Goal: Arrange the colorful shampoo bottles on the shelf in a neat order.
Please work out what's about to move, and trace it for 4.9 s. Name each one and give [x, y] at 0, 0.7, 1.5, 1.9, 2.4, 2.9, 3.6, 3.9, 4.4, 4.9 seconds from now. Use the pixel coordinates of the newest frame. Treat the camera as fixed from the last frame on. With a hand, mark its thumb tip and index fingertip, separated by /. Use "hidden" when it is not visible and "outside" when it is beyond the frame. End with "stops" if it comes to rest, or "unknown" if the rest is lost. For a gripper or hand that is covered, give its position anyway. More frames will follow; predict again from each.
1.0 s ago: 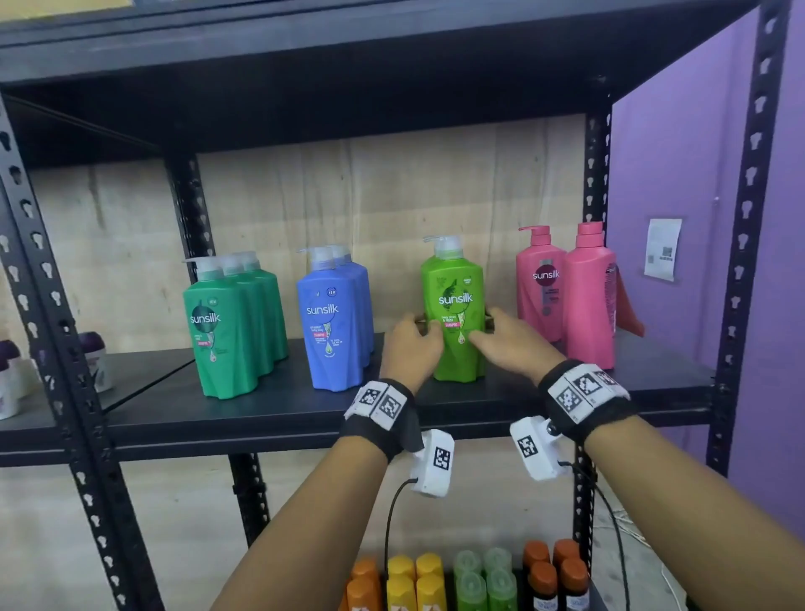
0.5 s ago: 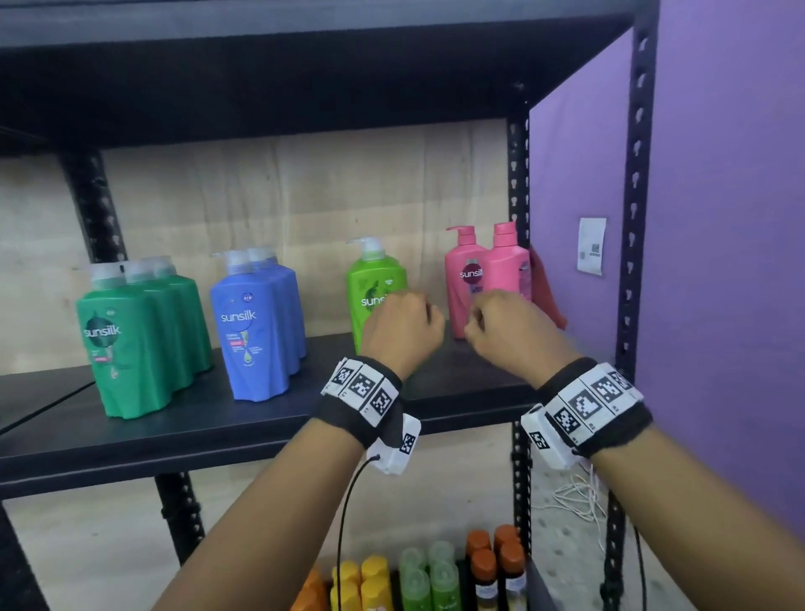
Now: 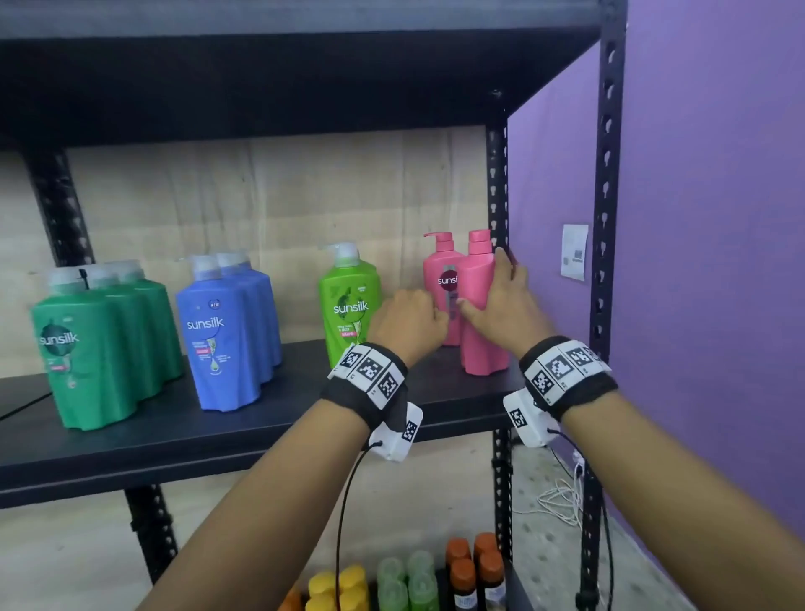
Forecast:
pink Sunsilk pump bottle: [482, 306] [524, 304] [529, 306] [531, 306] [528, 305] [515, 310] [485, 311] [473, 310] stops
pink Sunsilk pump bottle: [441, 289] [456, 290] [454, 294] [461, 302] [460, 300] [462, 299] [448, 294] hidden hidden hidden
left hand: [436, 309]/[425, 320] [455, 266]/[441, 269] [465, 274]/[437, 255] [473, 280]/[445, 256] [473, 282]/[443, 253] [480, 299]/[445, 265] [494, 334]/[471, 317] [480, 331]/[463, 312] [473, 328]/[456, 311] [481, 346]/[458, 331]
right hand: [460, 301]/[499, 252] [505, 301]/[549, 241] [513, 302]/[551, 247] [515, 304]/[554, 248] [504, 331]/[553, 287] [504, 337]/[539, 305] [487, 322]/[498, 300] [476, 321]/[488, 297] [480, 318]/[480, 289] [490, 255]/[496, 239]

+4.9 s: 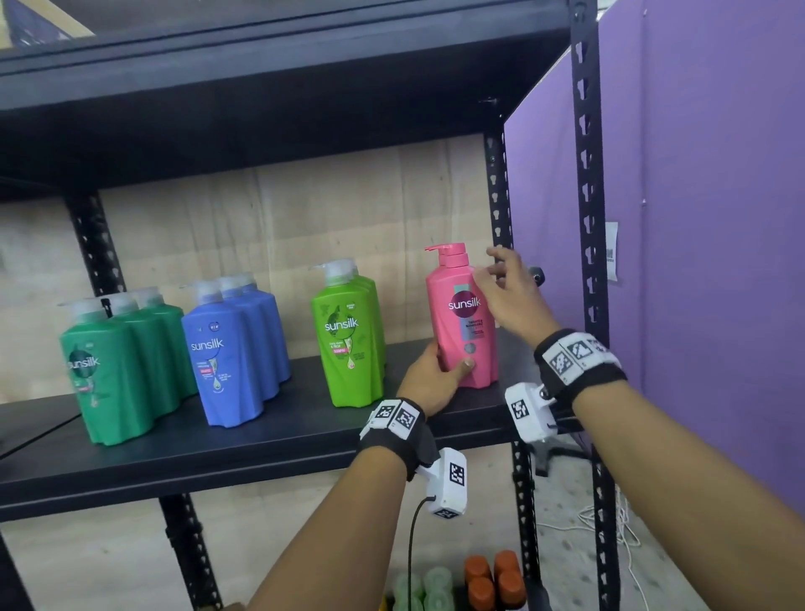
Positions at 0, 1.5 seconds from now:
left hand: [475, 358]/[455, 344] [456, 366]/[446, 352]
right hand: [476, 266]/[486, 249] [442, 242]/[427, 250]

